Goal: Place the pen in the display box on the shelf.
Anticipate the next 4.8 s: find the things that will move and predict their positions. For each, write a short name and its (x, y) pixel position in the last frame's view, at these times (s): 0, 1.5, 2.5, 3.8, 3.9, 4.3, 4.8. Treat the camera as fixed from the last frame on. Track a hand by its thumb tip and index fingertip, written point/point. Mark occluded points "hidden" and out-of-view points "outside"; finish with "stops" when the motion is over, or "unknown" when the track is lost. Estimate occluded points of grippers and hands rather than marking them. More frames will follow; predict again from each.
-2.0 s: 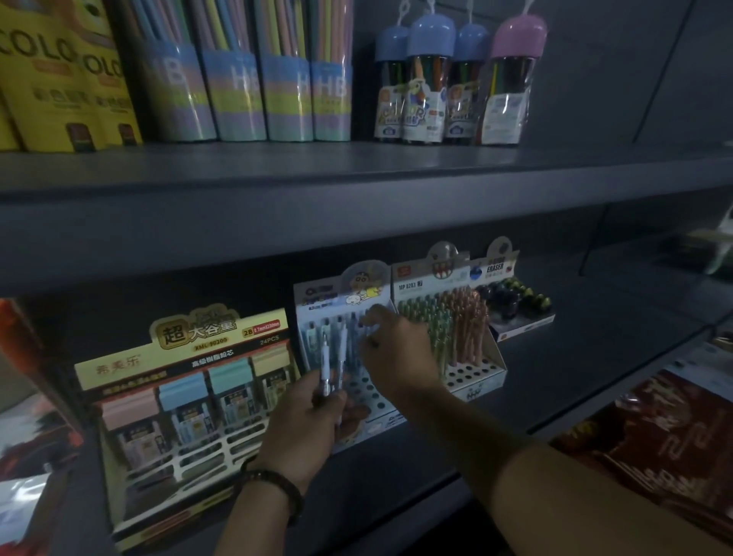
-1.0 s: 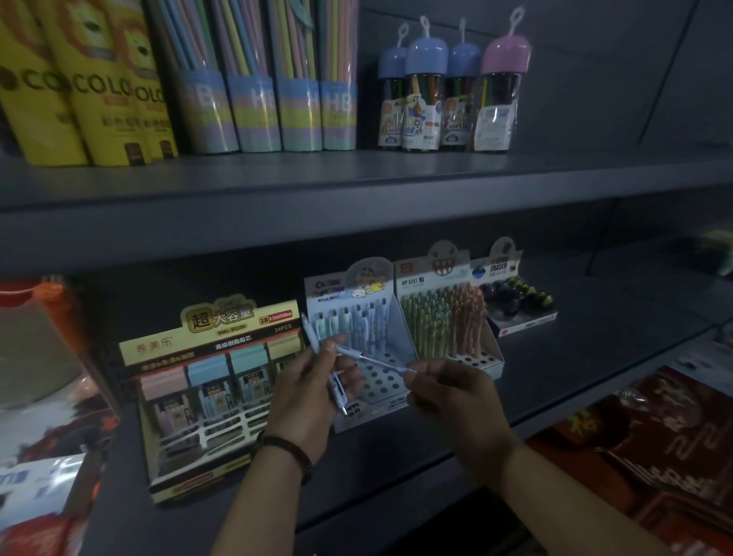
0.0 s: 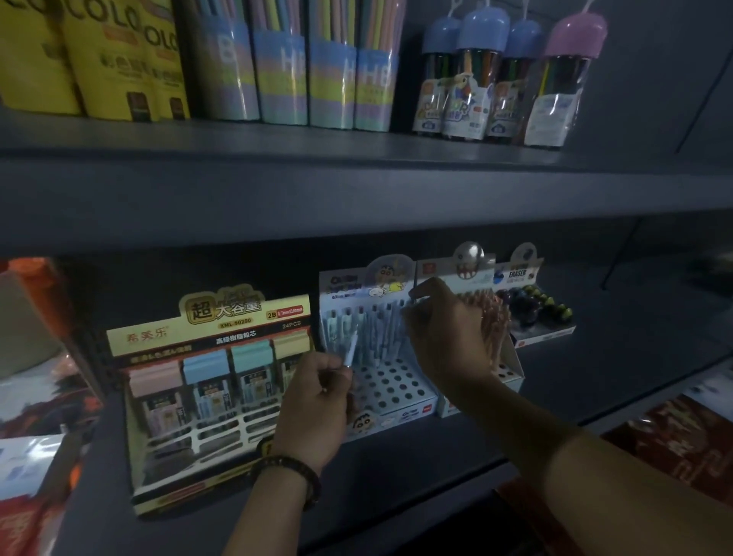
light blue pen: (349, 353) (401, 363) (410, 332) hidden hidden hidden hidden
left hand: (342, 364)/(347, 367) (383, 358)/(383, 355) (434, 437)/(398, 391) outside outside outside outside
right hand: (411, 305)/(410, 292) (443, 372)/(445, 370) (427, 302)/(421, 297) outside outside outside outside

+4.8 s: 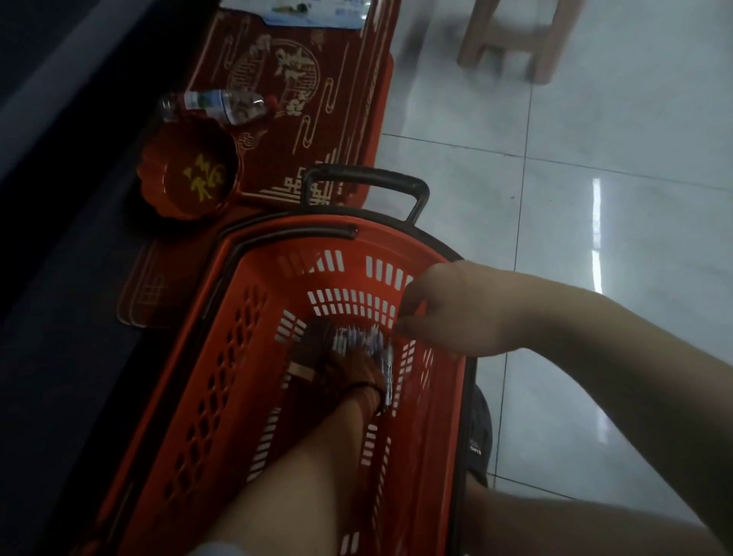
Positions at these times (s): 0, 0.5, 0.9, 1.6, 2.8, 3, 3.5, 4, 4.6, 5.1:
light blue pen: hidden (349, 344) (203, 342) hidden hidden hidden hidden hidden hidden hidden
mint green pen: hidden (344, 347) (186, 358) hidden hidden hidden hidden hidden hidden hidden
mint green pen: hidden (340, 350) (183, 366) outside hidden hidden hidden hidden hidden hidden
left hand: (376, 365)/(359, 362) (358, 361)/(367, 364) (226, 373)/(260, 378) outside unknown
right hand: (387, 315)/(406, 326) (380, 310)/(411, 326) (240, 336)/(269, 358) unknown

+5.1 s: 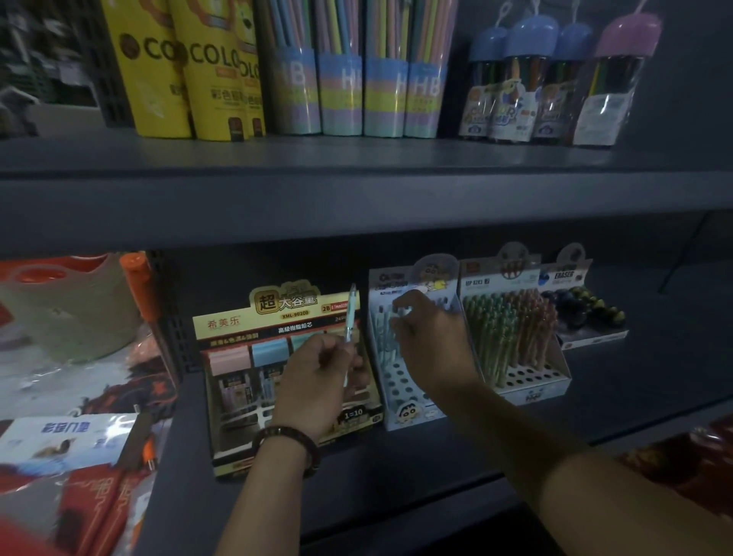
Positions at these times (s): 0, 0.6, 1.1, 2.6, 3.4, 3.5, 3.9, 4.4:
mint green pen: (349, 330) (364, 338) (402, 351) (404, 329) hidden hidden hidden hidden
left hand: (346, 342)/(356, 346) (373, 346)/(377, 347) (354, 340)/(357, 330) (454, 431)/(418, 412) outside outside outside outside
right hand: (400, 313)/(395, 304) (395, 349)/(394, 355) (442, 369)/(440, 374) (409, 303)/(409, 290) outside outside outside outside

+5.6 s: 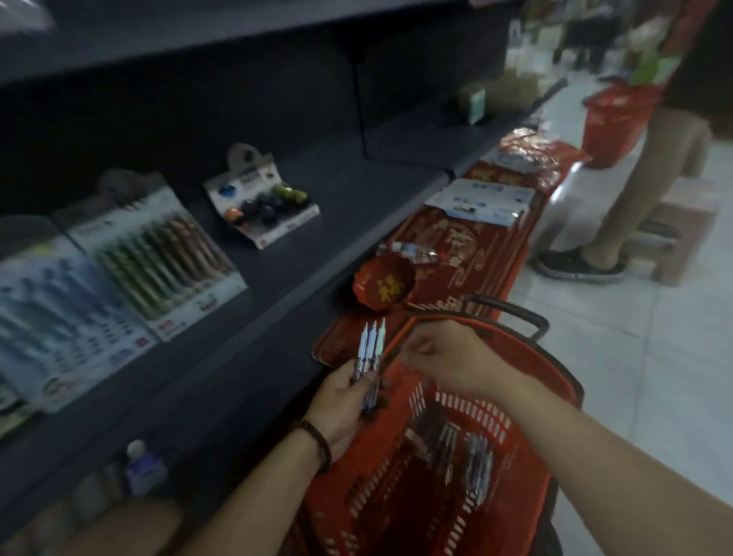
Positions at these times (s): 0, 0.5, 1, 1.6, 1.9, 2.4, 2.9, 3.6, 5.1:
mint green pen: (378, 358) (290, 334) (164, 378) (17, 350) (10, 306) outside outside hidden hidden
light blue pen: (370, 358) (253, 335) (126, 342) outside outside outside outside outside (34, 290)
light blue pen: (361, 357) (243, 338) (115, 347) outside outside outside outside outside outside
left hand: (375, 373)/(386, 372) (252, 352)/(268, 354) (137, 361)/(141, 373) outside outside outside outside outside outside
right hand: (401, 353)/(406, 358) (285, 333)/(292, 342) (192, 372)/(185, 383) (44, 296)/(55, 279) (15, 269)/(17, 270) outside outside outside (30, 266)/(26, 253)

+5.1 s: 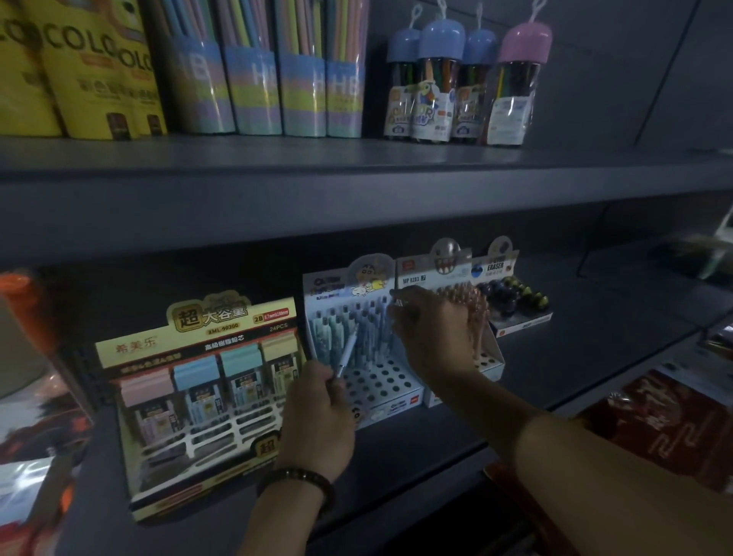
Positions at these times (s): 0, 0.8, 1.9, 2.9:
light blue pen: (345, 358) (358, 369) (425, 324) hidden
left hand: (336, 371)/(340, 381) (366, 367)/(368, 377) (406, 421)/(385, 378) (427, 433)/(403, 391)
right hand: (397, 304)/(394, 290) (393, 370)/(393, 400) (449, 304)/(437, 308) (435, 320)/(424, 329)

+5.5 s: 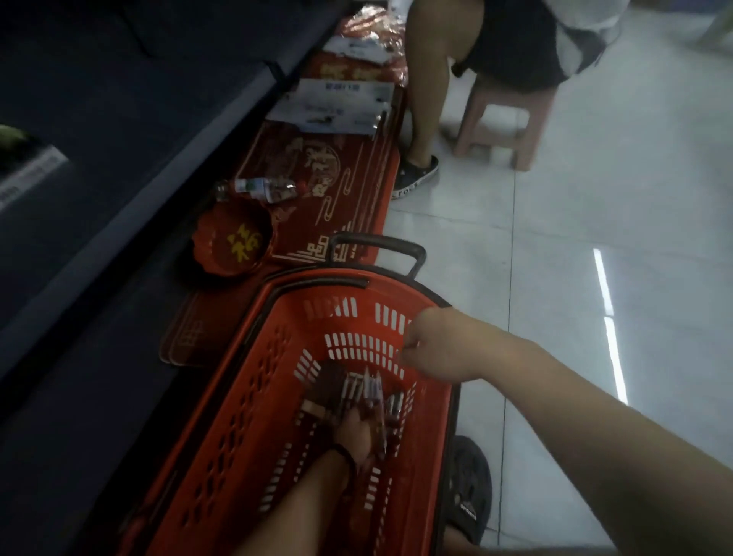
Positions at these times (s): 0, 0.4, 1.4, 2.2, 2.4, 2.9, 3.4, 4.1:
light blue pen: (379, 399) (273, 348) outside outside outside outside outside hidden
mint green pen: (368, 392) (259, 355) outside outside outside outside hidden hidden
mint green pen: (365, 395) (253, 363) outside hidden outside hidden hidden hidden
left hand: (345, 416)/(359, 396) (291, 367)/(312, 363) outside unknown
right hand: (391, 348)/(408, 359) (293, 371)/(346, 385) outside outside unknown

